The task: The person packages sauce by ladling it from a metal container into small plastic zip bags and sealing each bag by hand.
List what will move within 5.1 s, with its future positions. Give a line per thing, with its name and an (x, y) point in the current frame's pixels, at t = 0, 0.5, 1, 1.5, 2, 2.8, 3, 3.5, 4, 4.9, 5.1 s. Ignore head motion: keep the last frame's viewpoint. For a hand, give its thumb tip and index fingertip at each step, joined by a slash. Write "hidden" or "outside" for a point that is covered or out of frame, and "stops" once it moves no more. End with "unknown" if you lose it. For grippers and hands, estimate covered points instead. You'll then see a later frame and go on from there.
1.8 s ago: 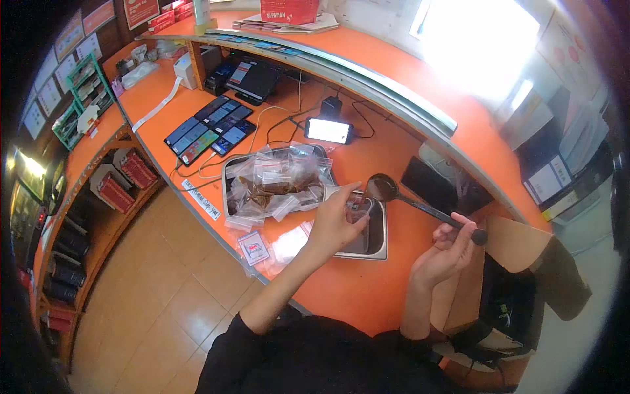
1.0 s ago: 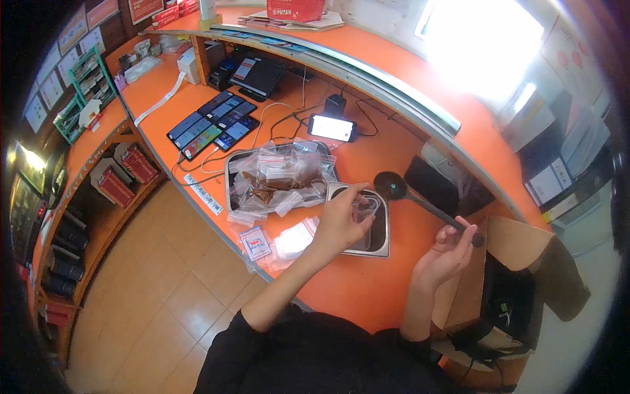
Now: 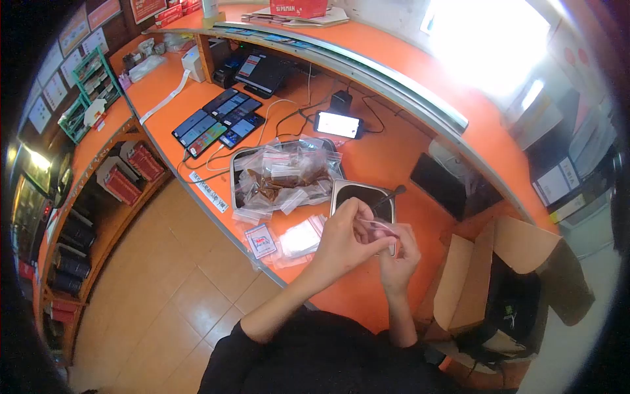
small clear zip bag: (375, 233) (365, 248) (356, 253) (288, 166) stops
small clear zip bag: hidden hidden hidden hidden (298, 232) (309, 247) (324, 238) (329, 257) (346, 239) (323, 238) (321, 241)
left hand: (387, 235)/(368, 220) (353, 238)/(352, 233) (349, 240)/(348, 238) (309, 230)/(305, 210) (298, 225)/(296, 222) (303, 243)/(310, 241) (323, 238)/(320, 227) (329, 258)/(327, 262) (349, 260)/(352, 221) (338, 253)/(322, 222) (336, 254)/(321, 226)
right hand: (376, 236)/(384, 224) (374, 244)/(377, 242) (362, 244)/(367, 242) (384, 238)/(385, 237) (381, 238)/(381, 236) (324, 252)/(325, 249) (329, 254)/(331, 251) (331, 263)/(336, 263) (355, 240)/(355, 234) (397, 197)/(404, 196) (389, 188)/(388, 189)

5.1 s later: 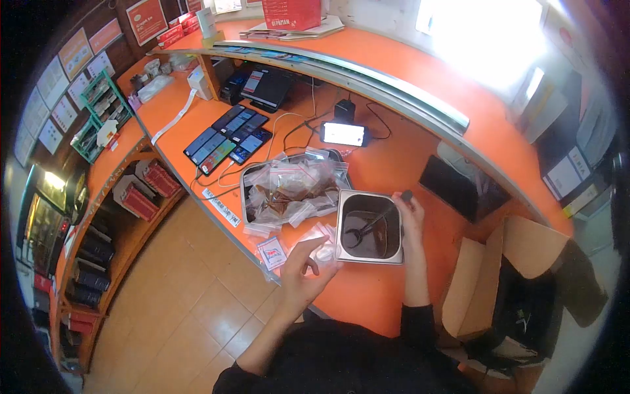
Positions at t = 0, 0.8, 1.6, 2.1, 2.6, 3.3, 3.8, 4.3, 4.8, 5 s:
black plastic ladle: (378, 218) (382, 236) (418, 215) (423, 224) (437, 215) (425, 222) (399, 228) (380, 216) (361, 203) (361, 203)
small clear zip bag: (325, 252) (321, 253) (315, 231) (345, 210) (371, 212) (369, 214) (362, 216) (377, 232) (371, 246) (365, 248)
left hand: (340, 264)/(324, 237) (335, 264)/(320, 241) (326, 236)/(314, 215) (357, 219)/(347, 189) (382, 218)/(369, 182) (380, 219)/(368, 186) (374, 221)/(361, 191) (374, 232)/(366, 215) (357, 238)/(357, 237) (355, 241)/(354, 240)
right hand: (395, 195)/(394, 195) (399, 221)/(389, 229) (452, 221)/(440, 219) (455, 231)/(442, 227) (477, 223)/(458, 217) (458, 235)/(447, 226) (417, 226)/(414, 219) (386, 230)/(391, 224) (371, 241)/(375, 238) (363, 242)/(367, 239)

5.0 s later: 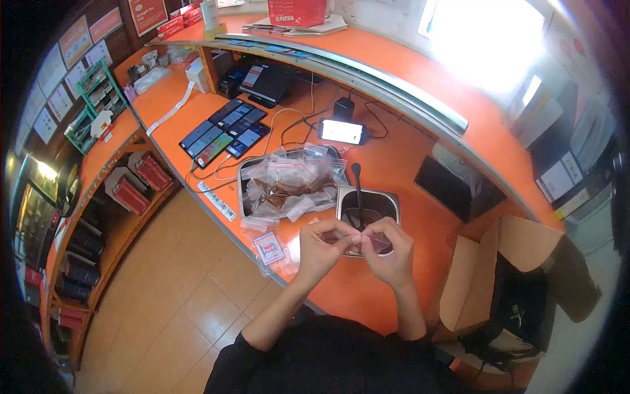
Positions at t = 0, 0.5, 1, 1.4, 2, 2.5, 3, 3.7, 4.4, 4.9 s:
black plastic ladle: (359, 200) (359, 200) (359, 200) (359, 200) (359, 200) (359, 200) (359, 200) (359, 200) (371, 206) (375, 238)
small clear zip bag: (368, 241) (293, 176) stops
small clear zip bag: hidden hidden (311, 236) (316, 239) (328, 238) (336, 256) (339, 241) (345, 239) (321, 239) (322, 236)
left hand: (357, 235)/(356, 234) (311, 191)/(303, 177) (311, 232)/(305, 221) (303, 233)/(303, 230) (319, 231)/(315, 231) (335, 256)/(335, 264) (329, 250)/(323, 257) (350, 258)/(344, 217) (330, 250)/(318, 225) (330, 246)/(315, 217)
right hand: (365, 236)/(369, 233) (383, 231)/(385, 231) (363, 212)/(366, 211) (332, 235)/(334, 226) (330, 250)/(337, 246) (338, 260)/(346, 261) (354, 241)/(361, 243) (351, 235)/(353, 231) (362, 188)/(371, 199) (378, 237)/(376, 238)

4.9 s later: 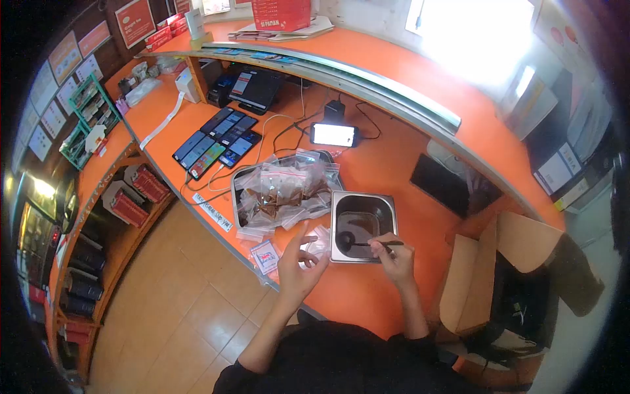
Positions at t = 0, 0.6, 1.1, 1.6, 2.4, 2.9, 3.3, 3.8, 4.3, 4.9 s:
black plastic ladle: (370, 244) (392, 236) (419, 217) (432, 218) (398, 271) (401, 235) (384, 219) stops
small clear zip bag: (317, 244) (306, 243) (337, 213) (358, 213) (368, 218) (349, 219) (366, 238) (362, 252) (354, 264) (287, 182)
left hand: (326, 254)/(309, 226) (316, 247)/(309, 239) (347, 226)/(336, 199) (368, 225)/(355, 189) (376, 228)/(368, 193) (357, 228)/(345, 197) (375, 246)/(359, 230) (349, 251)/(346, 245) (340, 261)/(337, 260) (320, 247)/(313, 230)
right hand: (373, 242)/(372, 243) (418, 227)/(408, 232) (451, 223)/(441, 221) (467, 222)/(453, 219) (398, 262)/(405, 254) (438, 232)/(424, 230) (370, 252)/(379, 227) (378, 251)/(380, 248) (348, 260)/(354, 257) (392, 240)/(393, 241)

